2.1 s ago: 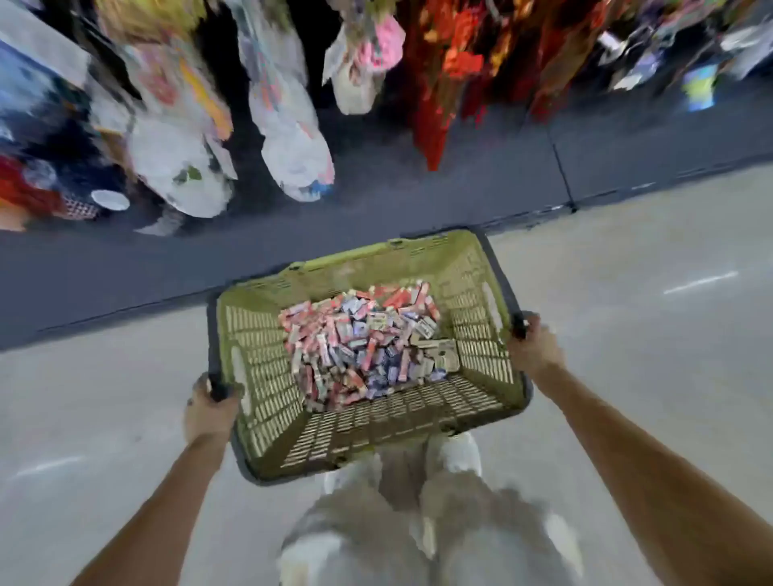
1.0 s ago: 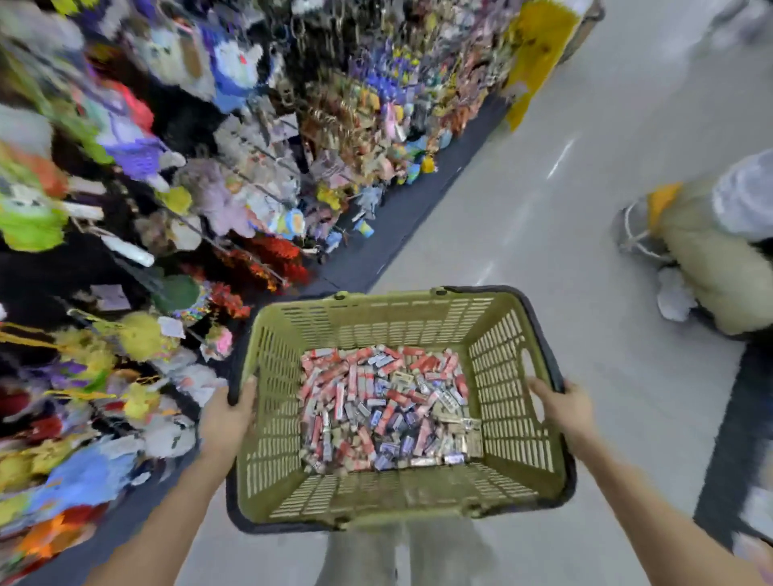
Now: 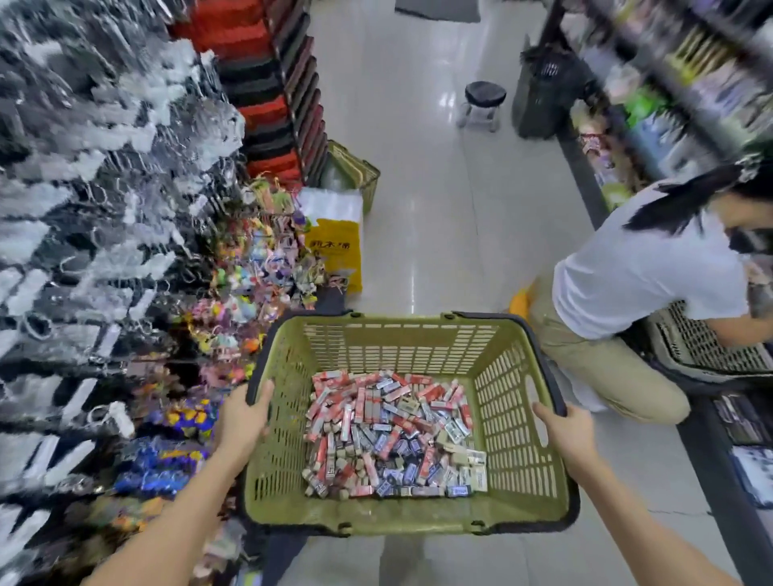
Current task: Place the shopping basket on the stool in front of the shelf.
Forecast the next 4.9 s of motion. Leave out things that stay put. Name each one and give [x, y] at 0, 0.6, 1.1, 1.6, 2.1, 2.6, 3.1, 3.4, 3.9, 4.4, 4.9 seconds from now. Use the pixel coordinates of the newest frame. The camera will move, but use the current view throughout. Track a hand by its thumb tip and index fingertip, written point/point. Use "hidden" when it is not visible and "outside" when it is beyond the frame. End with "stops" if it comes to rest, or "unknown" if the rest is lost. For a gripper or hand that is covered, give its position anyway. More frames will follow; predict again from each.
green shopping basket: [407, 423] [420, 224] [438, 136] [483, 75] [503, 38] [518, 11] [552, 3] [564, 6] [567, 26] [558, 49] [547, 76]
left hand: [270, 379]/[268, 402] [338, 170]/[335, 186] [375, 88]/[370, 100] [437, 35]/[431, 46] outside/[460, 8] outside outside outside outside [563, 20]/[558, 21] [552, 50]/[547, 46]
right hand: [533, 405]/[536, 415] [509, 202]/[512, 214] [509, 113]/[509, 117] [545, 59]/[546, 56] [560, 20]/[563, 20] [565, 5]/[564, 7] [592, 7]/[590, 7] [602, 10]/[601, 7] [596, 25]/[595, 29] [579, 49]/[575, 49] [563, 78]/[561, 82]

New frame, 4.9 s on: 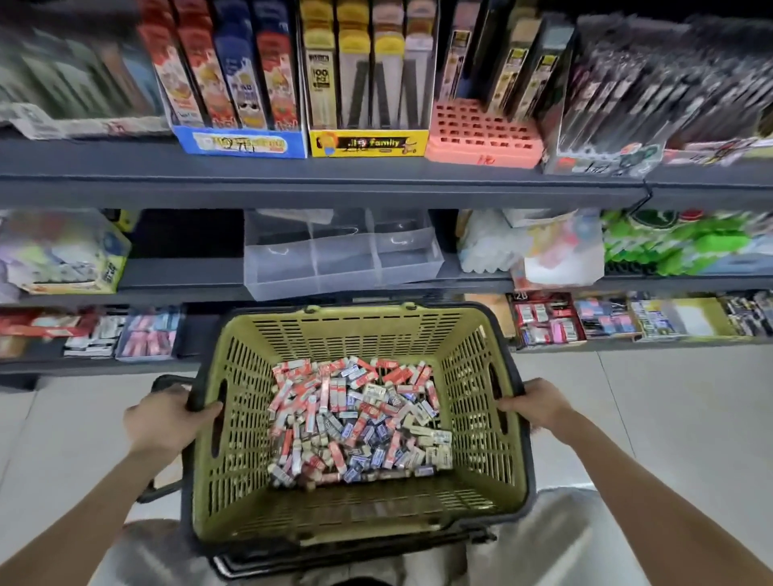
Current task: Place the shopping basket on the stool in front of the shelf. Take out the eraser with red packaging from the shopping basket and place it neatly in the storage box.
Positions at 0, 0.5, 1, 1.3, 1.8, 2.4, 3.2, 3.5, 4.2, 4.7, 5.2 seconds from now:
bunch of red erasers: hidden hidden hidden hidden hidden hidden [330, 363] [317, 387] [294, 386] [290, 377] [249, 368]
left hand: [221, 398]/[190, 426] [252, 344]/[239, 309] [292, 330]/[281, 300] [291, 363]/[276, 314] [292, 333]/[282, 303] [289, 325]/[274, 310] [325, 352]/[319, 332] [318, 357]/[331, 362] [305, 350]/[309, 360] [297, 349]/[290, 340] [257, 335]/[257, 326]
right hand: [493, 405]/[504, 412] [463, 333]/[483, 319] [437, 318]/[463, 311] [429, 325]/[457, 306] [356, 355]/[378, 332] [325, 403]/[299, 380] [332, 363]/[328, 360] [314, 383]/[307, 371] [339, 374]/[336, 358] [304, 366]/[294, 362] [305, 409]/[300, 389]

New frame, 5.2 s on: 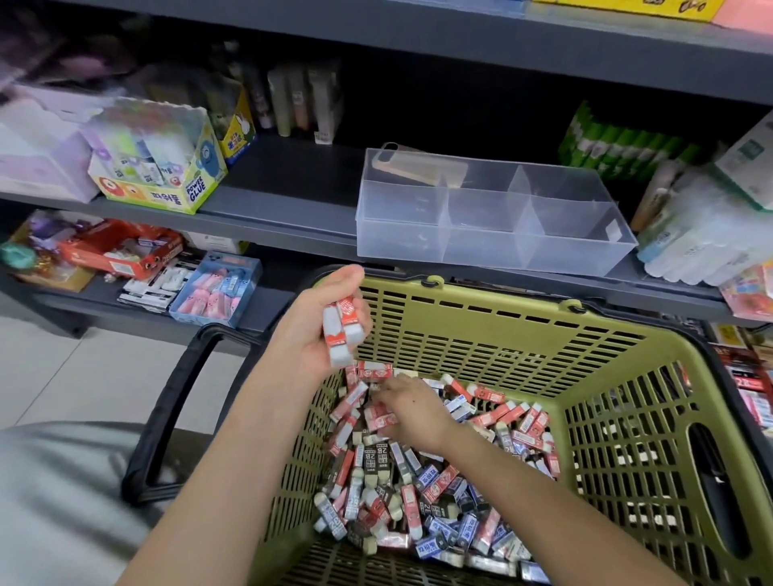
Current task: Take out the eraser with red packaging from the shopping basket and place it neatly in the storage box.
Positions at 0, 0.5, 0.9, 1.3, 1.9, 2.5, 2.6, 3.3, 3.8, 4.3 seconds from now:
clear divided storage box: [489, 214] [489, 214] [489, 214] [489, 214] [500, 238] [510, 225] stops
bunch of red erasers: [342, 329] [382, 374] [383, 348] [377, 311] [372, 208] [403, 202] [406, 206] [418, 205] [428, 217] [420, 213]
red-sleeved eraser: hidden hidden [433, 395] [467, 337] [512, 232] [482, 218] [467, 222] [469, 210] [472, 199] [472, 199]
red-sleeved eraser: hidden hidden hidden hidden hidden hidden hidden hidden [477, 172] [501, 216]
red-sleeved eraser: hidden hidden hidden hidden hidden hidden hidden [435, 196] [459, 207] [445, 199]
left hand: [368, 278]/[364, 272] [445, 320]/[433, 328] [414, 301]/[409, 315] [402, 261]/[405, 271] [394, 143]/[393, 172] [428, 143]/[428, 169] [429, 147]/[430, 172] [429, 150]/[445, 166] [456, 160]/[459, 185] [440, 158]/[446, 174]
right hand: [378, 427]/[374, 398] [409, 342]/[409, 338] [421, 402]/[440, 382] [473, 361]/[465, 342] [512, 225]/[518, 240] [472, 214]/[476, 211] [460, 214]/[473, 215] [442, 195]/[437, 214] [496, 159]/[487, 168] [491, 205]/[515, 190]

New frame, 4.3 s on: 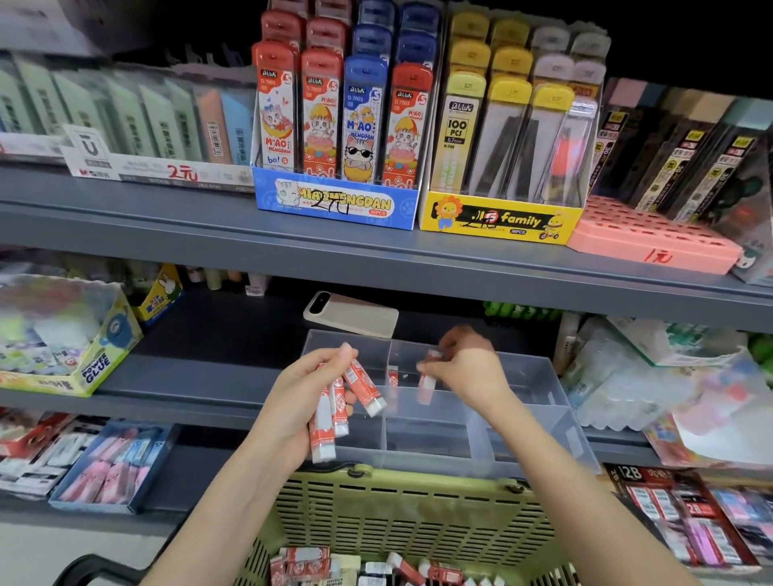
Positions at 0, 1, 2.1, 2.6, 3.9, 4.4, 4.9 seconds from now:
bunch of red erasers: [338, 405] [339, 406] [348, 404] [348, 422] [354, 428] [352, 423] [354, 416]
red-sleeved eraser: [429, 377] hidden [403, 380] stops
red-sleeved eraser: [364, 387] [378, 366] [415, 379] hidden hidden [415, 381] [415, 381]
red-sleeved eraser: hidden hidden hidden [395, 372] hidden [426, 381] [426, 381]
red-sleeved eraser: hidden hidden hidden hidden [374, 393] [460, 382] [455, 382]
left hand: [354, 349]/[365, 357] [362, 341]/[368, 345] [356, 338]/[361, 356] [359, 342]/[365, 356] [334, 329]/[360, 362] [359, 377]/[367, 363] [367, 363]/[369, 357]
right hand: [419, 365]/[440, 349] [387, 387]/[386, 382] [415, 355]/[427, 374] [405, 369]/[406, 371] [385, 395]/[388, 401] [448, 352]/[456, 354] [443, 343]/[449, 349]

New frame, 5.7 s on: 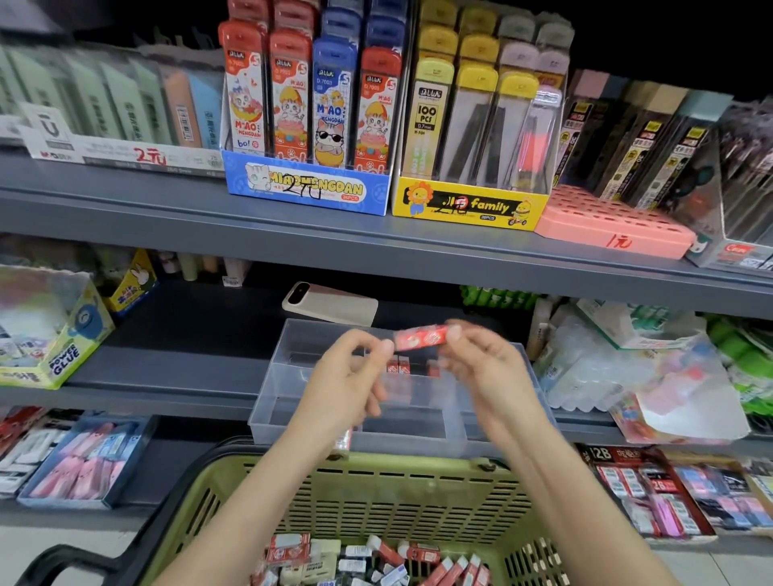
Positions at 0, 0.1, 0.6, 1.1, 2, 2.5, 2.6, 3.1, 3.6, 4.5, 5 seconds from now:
red-sleeved eraser: [423, 337] [442, 342] [427, 373] [423, 374] [415, 374] stops
red-sleeved eraser: [343, 437] [338, 420] [349, 378] [380, 357] [425, 361] [411, 354] [410, 355] [410, 360] [402, 362] [403, 373] [404, 379]
left hand: [389, 339]/[387, 353] [357, 337]/[362, 347] [349, 365]/[340, 350] [380, 344]/[368, 334] [410, 399]/[421, 373] [402, 385]/[406, 372] [401, 384]/[405, 371] [400, 384]/[400, 370] [401, 383]/[395, 376] [422, 367]/[401, 370] [251, 520]/[254, 498]
right hand: [444, 332]/[439, 328] [458, 329]/[455, 319] [424, 348]/[424, 347] [378, 385]/[379, 373] [418, 349]/[431, 350] [411, 344]/[426, 358] [416, 346]/[432, 362] [415, 349]/[423, 349] [408, 360]/[420, 372] [429, 361]/[431, 357] [397, 549]/[405, 565]

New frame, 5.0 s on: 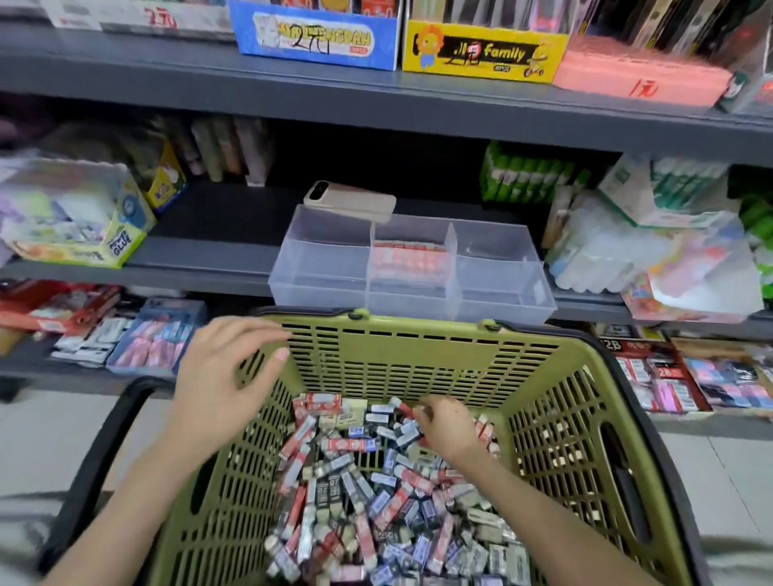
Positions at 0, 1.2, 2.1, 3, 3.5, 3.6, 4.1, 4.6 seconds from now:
handful of red erasers: hidden [249, 360] [259, 362] [348, 398] [348, 395] [349, 395] [363, 408] [337, 360]
pair of red erasers: hidden hidden hidden [471, 433] [471, 445] [471, 447] [456, 411] [383, 364]
left hand: [289, 346]/[290, 340] [245, 331]/[273, 326] [262, 335]/[284, 340] [378, 376]/[377, 377] [381, 375]/[383, 370] [382, 376]/[384, 371] [394, 384]/[389, 388] [381, 359]/[360, 337]
right hand: [414, 405]/[421, 418] [288, 435]/[319, 401] [288, 432]/[291, 428] [468, 408]/[468, 414] [467, 466]/[470, 432] [468, 466]/[473, 444] [451, 425]/[457, 436] [373, 365]/[371, 384]

